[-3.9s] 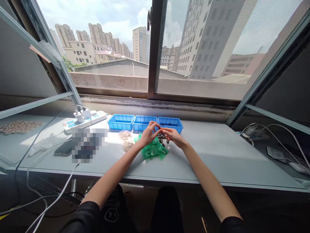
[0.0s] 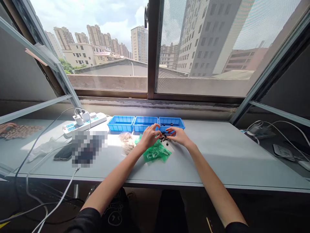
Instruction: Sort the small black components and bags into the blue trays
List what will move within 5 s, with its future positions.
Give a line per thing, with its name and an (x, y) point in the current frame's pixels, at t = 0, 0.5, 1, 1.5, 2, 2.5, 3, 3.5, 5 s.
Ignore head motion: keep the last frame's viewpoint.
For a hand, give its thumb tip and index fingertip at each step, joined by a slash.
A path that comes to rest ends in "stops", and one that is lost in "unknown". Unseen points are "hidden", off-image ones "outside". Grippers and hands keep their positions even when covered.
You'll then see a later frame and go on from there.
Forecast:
small black component: hidden hidden (165, 139) (162, 132) (162, 130) (162, 126) (160, 128) (174, 123) hidden
left hand: (161, 136)/(160, 136) (162, 133)/(159, 134) (163, 134)/(160, 136) (165, 136)/(160, 134) (161, 131)/(162, 129) (161, 129)/(160, 128) (162, 131)/(159, 130) (167, 137)/(164, 138) (161, 137)/(156, 141)
right hand: (166, 138)/(165, 132) (166, 138)/(166, 133) (166, 142)/(166, 141) (161, 131)/(162, 137) (162, 131)/(160, 132) (161, 128)/(159, 127) (161, 129)/(158, 129) (172, 121)/(173, 124) (166, 141)/(167, 139)

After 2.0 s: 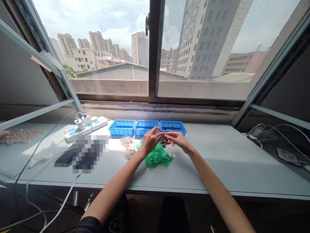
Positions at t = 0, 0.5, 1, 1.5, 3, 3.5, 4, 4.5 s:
small black component: (164, 134) (164, 131) (161, 133) (176, 127) hidden hidden hidden hidden
small black component: hidden hidden hidden hidden hidden (166, 140) (164, 133) (165, 132)
left hand: (163, 135)/(164, 133) (163, 134)/(162, 132) (164, 135)/(161, 134) (170, 142)/(166, 143) (162, 141)/(158, 145) (164, 140)/(160, 144) (165, 138)/(165, 136) (163, 135)/(164, 134)
right hand: (164, 136)/(162, 136) (163, 133)/(161, 131) (162, 133)/(160, 133) (174, 125)/(175, 128) (168, 145)/(168, 143) (168, 141)/(167, 140) (163, 135)/(162, 131) (165, 133)/(163, 129)

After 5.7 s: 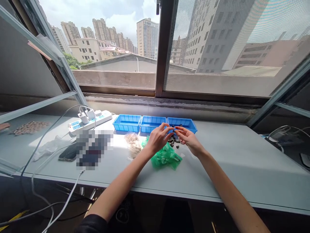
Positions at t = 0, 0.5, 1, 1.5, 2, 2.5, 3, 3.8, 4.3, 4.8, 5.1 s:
small black component: (174, 129) (189, 125) (186, 123) hidden hidden hidden hidden hidden hidden hidden hidden
left hand: (174, 133)/(173, 128) (173, 133)/(171, 132) (173, 137)/(168, 138) (172, 135)/(167, 137) (169, 134)/(165, 138) (170, 136)/(167, 138) (169, 136)/(166, 138) (175, 143)/(171, 145) (173, 141)/(167, 146) (164, 161)/(153, 173) (154, 152)/(146, 162)
right hand: (175, 131)/(174, 128) (189, 122)/(188, 126) (184, 125)/(184, 124) (173, 144)/(176, 142) (176, 147)/(175, 144) (175, 144)/(175, 144) (175, 144)/(177, 142) (176, 146)/(178, 147) stops

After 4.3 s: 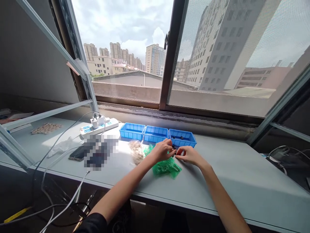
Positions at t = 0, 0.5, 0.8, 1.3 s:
left hand: (175, 150)/(169, 155) (165, 165)/(155, 175) (156, 159)/(148, 168) (148, 181)/(136, 192)

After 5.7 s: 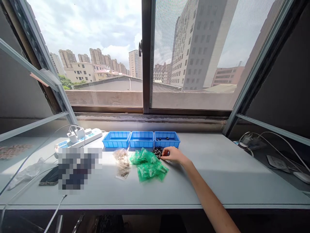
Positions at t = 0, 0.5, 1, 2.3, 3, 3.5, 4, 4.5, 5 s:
small black component: hidden hidden hidden (157, 145) (171, 139) (171, 138) hidden hidden hidden
small black component: hidden hidden hidden hidden hidden hidden (155, 146) (156, 146) (169, 140)
right hand: (161, 158)/(164, 159) (161, 158)/(164, 159) (162, 160)/(163, 158) (157, 145)/(156, 144) (170, 138)/(170, 140) (170, 138)/(170, 139) (155, 147)/(154, 147) (155, 148)/(155, 146) (167, 139)/(169, 141)

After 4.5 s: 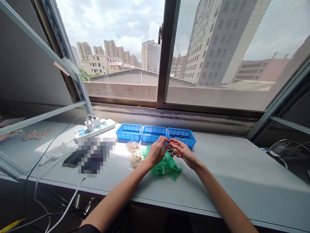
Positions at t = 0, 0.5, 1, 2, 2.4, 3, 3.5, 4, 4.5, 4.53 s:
small black component: (170, 142) (184, 137) (186, 136) (184, 135) hidden hidden hidden hidden hidden hidden
left hand: (169, 144)/(169, 143) (170, 146)/(169, 148) (168, 143)/(166, 147) (167, 144)/(165, 147) (167, 146)/(169, 147) (171, 148)/(168, 151) (168, 151)/(166, 154) (171, 152)/(171, 146) (170, 146)/(171, 144) (170, 146)/(170, 145)
right hand: (170, 143)/(169, 141) (183, 135)/(183, 137) (185, 134)/(185, 137) (184, 136)/(183, 136) (175, 147)/(172, 147) (174, 152)/(172, 151) (175, 153)/(174, 152) (175, 147)/(175, 145) (172, 146)/(169, 141) (172, 146)/(169, 141)

